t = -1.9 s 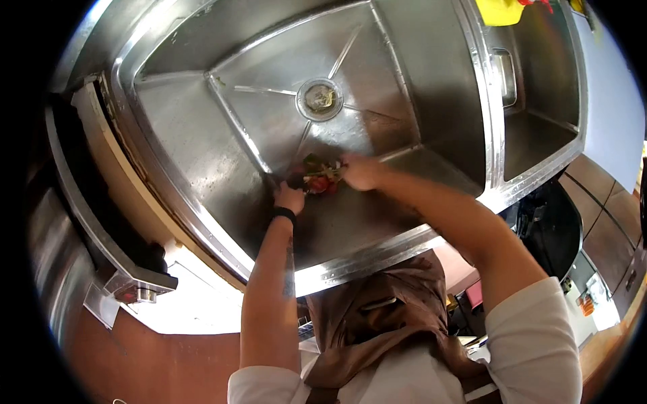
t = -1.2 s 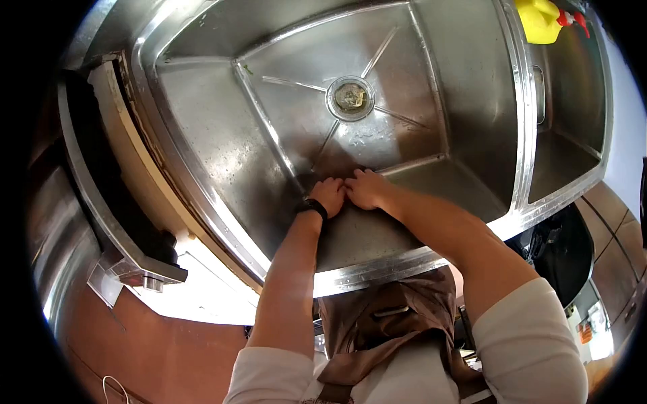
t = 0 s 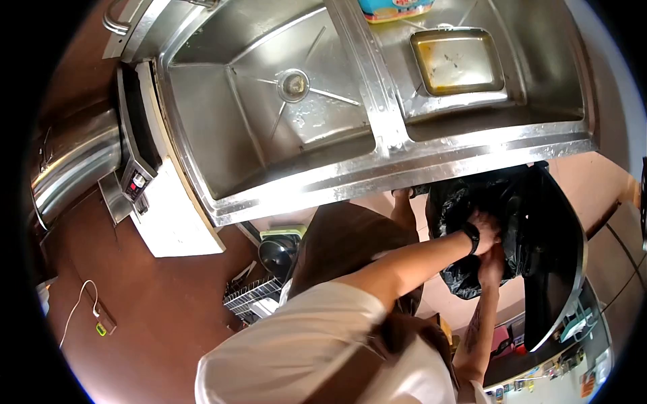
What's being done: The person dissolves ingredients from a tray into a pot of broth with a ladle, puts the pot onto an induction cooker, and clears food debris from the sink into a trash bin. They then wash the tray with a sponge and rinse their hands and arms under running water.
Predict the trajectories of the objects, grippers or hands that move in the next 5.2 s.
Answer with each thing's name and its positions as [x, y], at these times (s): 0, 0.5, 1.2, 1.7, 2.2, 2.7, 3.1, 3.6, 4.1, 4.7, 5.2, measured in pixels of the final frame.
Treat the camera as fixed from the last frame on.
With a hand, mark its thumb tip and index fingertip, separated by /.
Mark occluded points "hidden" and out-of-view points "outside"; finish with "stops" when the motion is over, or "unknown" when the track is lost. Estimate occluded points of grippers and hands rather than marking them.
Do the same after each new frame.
light green vegetable scrap: hidden hidden hidden [274, 133] [340, 157] [360, 188] [452, 233] hidden hidden hidden hidden
small green food scrap: hidden hidden hidden hidden hidden [279, 170] [306, 147] hidden hidden hidden hidden
round metal sink strainer: [293, 86] [293, 86] [293, 86] [293, 86] [293, 86] [293, 86] [293, 86] [293, 86] [294, 86] [397, 169] [469, 215]
left hand: [499, 241]/[496, 235] [284, 156]/[280, 146] [276, 169]/[278, 166] [282, 166]/[285, 164] [291, 150]/[296, 144] [274, 170]/[276, 169] [307, 157]/[307, 151] [473, 258]/[488, 243] [283, 90]/[274, 87] [374, 166]/[370, 157] [473, 235]/[474, 227]
right hand: [490, 247]/[494, 239] [341, 156]/[343, 147] [297, 149]/[301, 151] [285, 129]/[284, 129] [340, 158]/[341, 151] [358, 189]/[358, 180] [447, 231]/[453, 231] [497, 257]/[495, 254] [445, 218]/[445, 216] [423, 240]/[434, 215] [472, 252]/[471, 249]

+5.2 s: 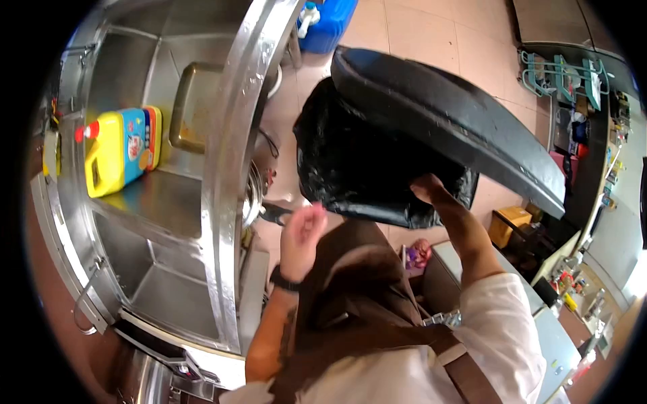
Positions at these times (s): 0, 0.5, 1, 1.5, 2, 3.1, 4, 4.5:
round metal sink strainer: [268, 234] [359, 179] [169, 277] [182, 238] stops
rectangular steel tray: [196, 108] [196, 108] [196, 108] [213, 104] [208, 103] [163, 301] [168, 277] [160, 239]
yellow and green sponge: [53, 154] [53, 154] [53, 154] [53, 154] [53, 154] hidden [53, 152] [66, 126]
left hand: [321, 220]/[319, 210] [252, 302]/[245, 285] [174, 287]/[177, 287] [177, 272]/[177, 268] [182, 289]/[181, 283] [175, 336]/[171, 324] [171, 308]/[170, 303] [171, 285]/[174, 280]
right hand: [414, 176]/[413, 174] [371, 206]/[377, 211] [172, 297]/[167, 280] [225, 71]/[233, 61] [213, 60]/[217, 53] [142, 294]/[140, 279] unknown

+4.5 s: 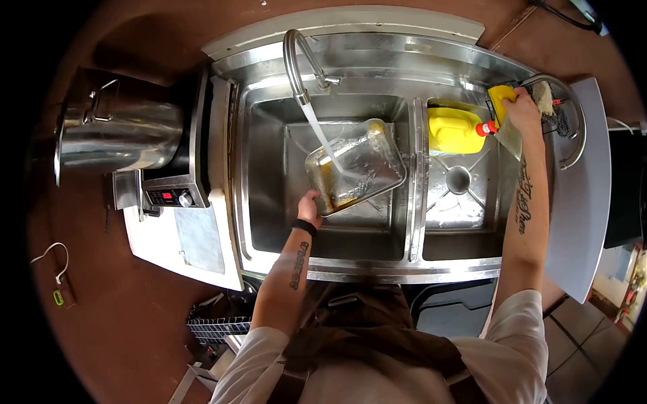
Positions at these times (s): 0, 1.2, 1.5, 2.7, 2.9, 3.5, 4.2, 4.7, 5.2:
rectangular steel tray: [355, 167] [285, 182] [286, 199] [296, 187] [284, 183] [299, 183] [265, 201] [240, 173] [273, 170]
yellow and green sponge: [501, 102] [488, 142] [487, 143] [269, 173] [272, 206] [278, 211] [284, 217] [280, 203] [302, 189]
left hand: [316, 191]/[320, 191] [267, 199]/[254, 185] [261, 223]/[246, 210] [245, 206]/[245, 193] [237, 203]/[240, 192] [239, 201]/[246, 188] [225, 225]/[221, 214] [259, 218]/[245, 207] [268, 233]/[256, 214]
right hand: [509, 100]/[515, 88] [502, 135]/[499, 130] [495, 127]/[495, 124] [267, 185]/[264, 173] [266, 202]/[262, 195] [244, 195]/[243, 187] [284, 219]/[280, 215] [269, 213]/[278, 199] [288, 194]/[302, 186]

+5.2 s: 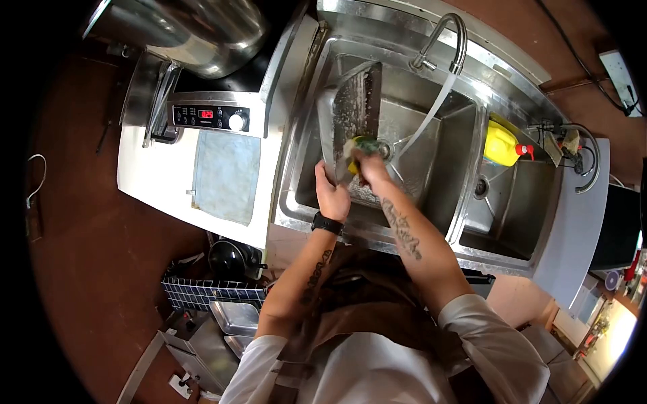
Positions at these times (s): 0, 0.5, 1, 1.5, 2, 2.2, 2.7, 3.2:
rectangular steel tray: [351, 121] [343, 130] [340, 127] [329, 142] [369, 149] [372, 144] [361, 138] [364, 132]
yellow and green sponge: [363, 151] [374, 127] [376, 141] [370, 137] [371, 132] [350, 138] [366, 150] [350, 172]
left hand: [342, 182]/[333, 159] [349, 184]/[341, 165] [332, 180]/[326, 164] [347, 188]/[346, 178] [342, 169]/[332, 151] [344, 169]/[336, 154] [337, 160]/[326, 144] [338, 150]/[323, 133]
right hand: [357, 150]/[367, 148] [364, 133]/[378, 133] [373, 146]/[377, 140] [376, 141]/[381, 121] [368, 152]/[368, 129] [358, 155]/[348, 138] [373, 157]/[373, 137] [362, 176]/[368, 174]

